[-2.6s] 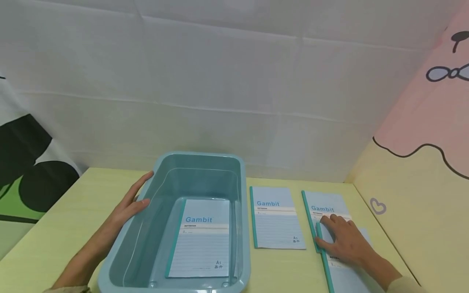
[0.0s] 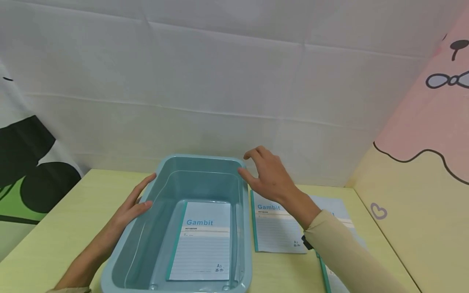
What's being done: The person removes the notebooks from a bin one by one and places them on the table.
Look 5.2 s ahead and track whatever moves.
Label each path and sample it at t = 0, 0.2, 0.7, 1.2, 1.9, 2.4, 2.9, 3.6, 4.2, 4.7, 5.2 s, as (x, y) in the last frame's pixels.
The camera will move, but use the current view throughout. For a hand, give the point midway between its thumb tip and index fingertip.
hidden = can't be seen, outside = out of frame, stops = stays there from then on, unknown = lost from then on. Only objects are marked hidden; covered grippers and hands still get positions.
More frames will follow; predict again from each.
right hand: (235, 165) (227, 162) (207, 159) (189, 152) (169, 145) (169, 168) (175, 184) (178, 195) (176, 211) (178, 215) (177, 218)

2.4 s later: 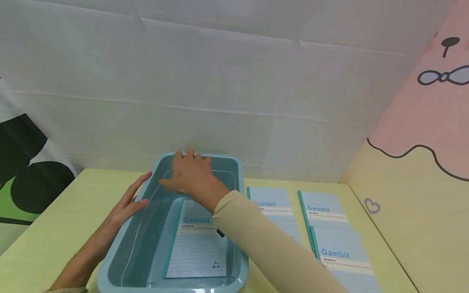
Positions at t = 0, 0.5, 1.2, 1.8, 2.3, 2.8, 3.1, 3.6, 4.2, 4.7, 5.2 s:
light blue Gambit notebook with teal spine: (199, 238) (199, 238) (199, 238) (199, 238) (200, 240) (200, 240) (199, 237) (202, 223) (199, 206) (200, 194) (207, 187)
right hand: (164, 167) (171, 183) (174, 194) (172, 209) (174, 214) (173, 217) (171, 210) (174, 193) (173, 169) (180, 153) (187, 138)

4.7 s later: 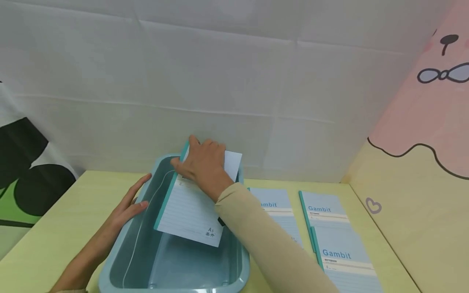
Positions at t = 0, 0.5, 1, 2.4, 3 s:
light blue Gambit notebook with teal spine: (199, 195) (205, 188) (235, 197) (286, 251) (282, 257)
right hand: (179, 154) (186, 139) (211, 150) (248, 216) (248, 227)

